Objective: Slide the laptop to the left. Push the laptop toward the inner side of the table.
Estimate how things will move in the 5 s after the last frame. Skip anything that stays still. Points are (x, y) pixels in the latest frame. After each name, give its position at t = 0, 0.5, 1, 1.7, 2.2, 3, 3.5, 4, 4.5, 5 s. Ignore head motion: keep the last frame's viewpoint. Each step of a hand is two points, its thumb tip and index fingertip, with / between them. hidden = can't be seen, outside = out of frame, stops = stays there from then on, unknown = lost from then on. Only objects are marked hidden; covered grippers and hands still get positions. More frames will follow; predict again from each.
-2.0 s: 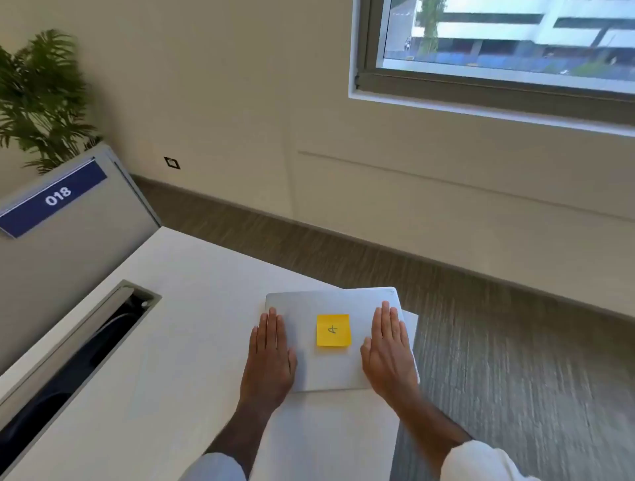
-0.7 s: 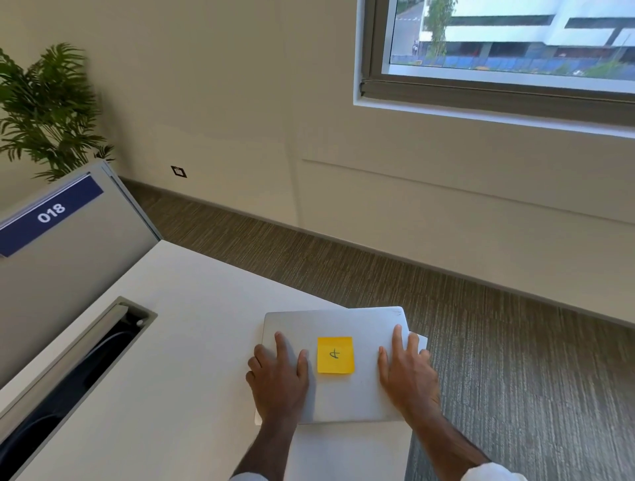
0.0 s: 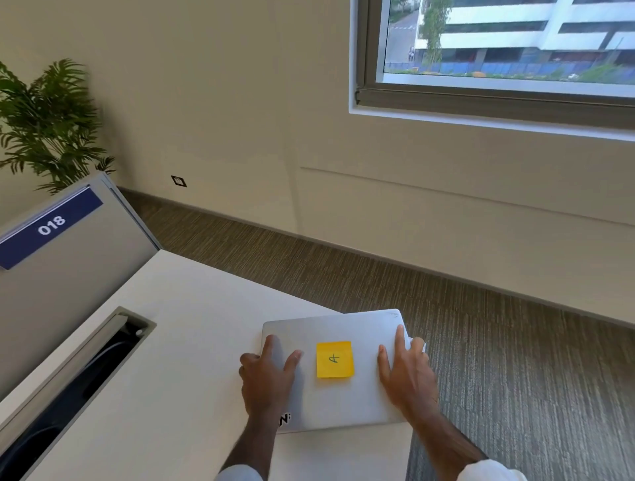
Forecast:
silver laptop with yellow sticky note: (336, 368) (326, 383) (285, 412) outside outside outside outside outside outside outside
left hand: (299, 353)/(275, 340) (285, 366)/(261, 350) (236, 398)/(209, 377) outside outside outside outside outside outside outside
right hand: (382, 349)/(403, 328) (378, 361)/(393, 335) (340, 383)/(356, 351) (250, 455)/(270, 406) outside/(191, 478) outside outside outside outside outside

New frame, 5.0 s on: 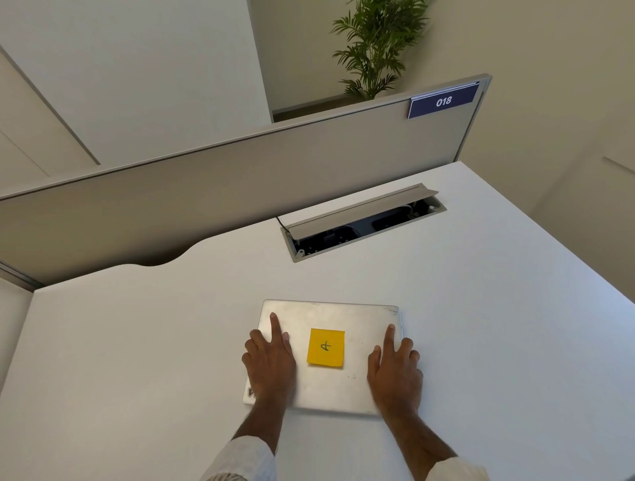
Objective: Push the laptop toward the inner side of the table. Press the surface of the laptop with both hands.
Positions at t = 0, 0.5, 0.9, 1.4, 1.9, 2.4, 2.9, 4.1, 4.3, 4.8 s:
silver laptop with yellow sticky note: (327, 355) (328, 355) (328, 355) (327, 356) (328, 359) (319, 361) (304, 361) (303, 354) stops
left hand: (283, 336)/(270, 317) (287, 339)/(272, 321) (295, 339)/(274, 318) (300, 339)/(270, 325) (301, 339)/(266, 318) (286, 349)/(247, 333) (268, 358)/(227, 348) (265, 355)/(230, 346) (265, 355)/(229, 346) (271, 360)/(232, 350)
right hand: (377, 353)/(394, 334) (377, 355)/(394, 337) (377, 358)/(399, 335) (372, 355)/(395, 337) (376, 355)/(394, 337) (368, 344)/(381, 321) (352, 332)/(358, 310) (347, 331)/(355, 309) stops

